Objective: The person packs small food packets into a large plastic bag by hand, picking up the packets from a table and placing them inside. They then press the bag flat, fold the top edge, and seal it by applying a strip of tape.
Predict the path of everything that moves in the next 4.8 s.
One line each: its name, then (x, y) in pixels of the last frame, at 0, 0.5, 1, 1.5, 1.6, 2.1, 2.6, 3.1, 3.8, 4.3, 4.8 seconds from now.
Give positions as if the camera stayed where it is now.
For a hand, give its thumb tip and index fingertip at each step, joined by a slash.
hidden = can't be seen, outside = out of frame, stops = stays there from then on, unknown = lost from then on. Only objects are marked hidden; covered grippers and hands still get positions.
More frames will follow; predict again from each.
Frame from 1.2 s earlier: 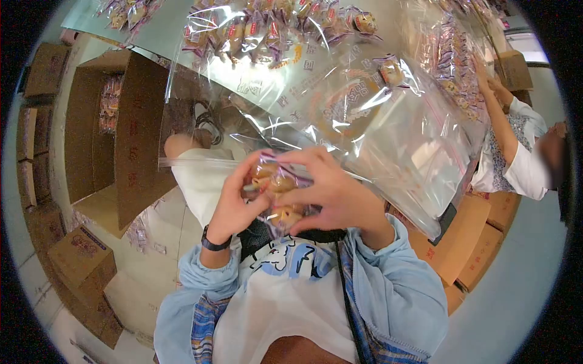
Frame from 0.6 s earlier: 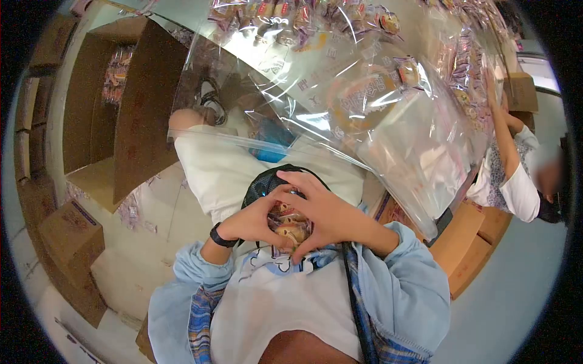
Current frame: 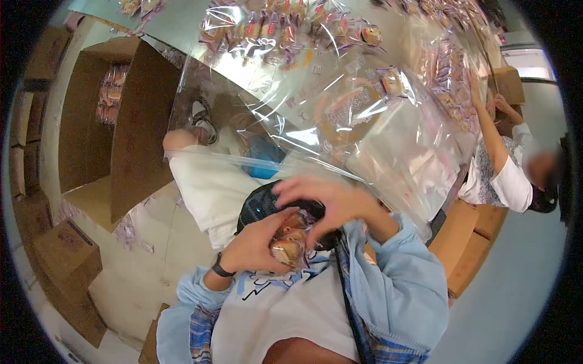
bunch of purple-edged snack packets: (290, 239) (260, 174) (243, 168) (251, 151) (265, 132) (310, 67) (316, 61) (317, 65) (326, 62) (332, 49) (335, 48)
large clear plastic bag: (260, 91) (260, 91) (257, 87) (262, 86) (263, 85) (271, 73) (281, 63) (279, 67) (278, 68) (283, 68) (287, 66)
left hand: (291, 268)/(296, 210) (279, 199)/(245, 142) (263, 189)/(224, 136) (275, 172)/(228, 121) (286, 153)/(240, 103) (325, 86)/(304, 52) (340, 80)/(318, 40) (338, 94)/(323, 64) (350, 87)/(335, 64) (351, 62)/(354, 46) (354, 64)/(362, 48)
right hand: (306, 242)/(283, 202) (302, 146)/(291, 104) (307, 119)/(308, 82) (320, 91)/(310, 76) (325, 83)/(318, 71) (321, 92)/(320, 80) (330, 102)/(330, 89) (345, 98)/(361, 76) (355, 95)/(361, 81) (354, 99)/(357, 85) (364, 95)/(369, 76)

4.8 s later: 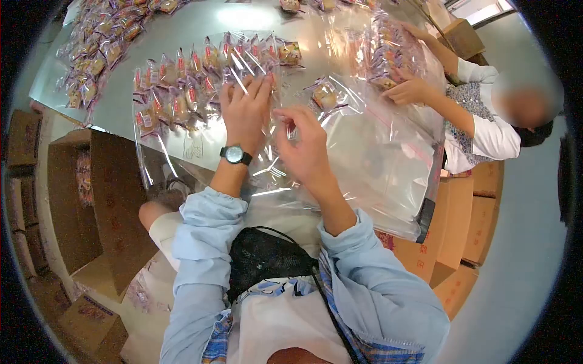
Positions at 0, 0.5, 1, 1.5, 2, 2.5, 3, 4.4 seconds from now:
large clear plastic bag: (211, 123) (223, 123) (224, 130) (224, 130) (224, 130) (224, 130) (224, 130) (220, 137)
single purple-edged snack packet: (324, 94) (324, 94) (318, 95) (317, 97) (318, 97) (325, 103) hidden (224, 128)
left hand: (267, 99)/(269, 79) (233, 135)/(230, 121) (209, 123)/(202, 106) (219, 128)/(217, 103) (218, 125)/(213, 97) (222, 129)/(215, 102) (219, 127)/(213, 114) (217, 131)/(213, 121)
right hand: (280, 129)/(277, 110) (299, 146)/(304, 122) (305, 102)/(314, 82) (308, 99)/(312, 82) (308, 97)/(311, 80) (318, 105)/(320, 91) (232, 270)/(218, 249) (216, 139)/(234, 107)

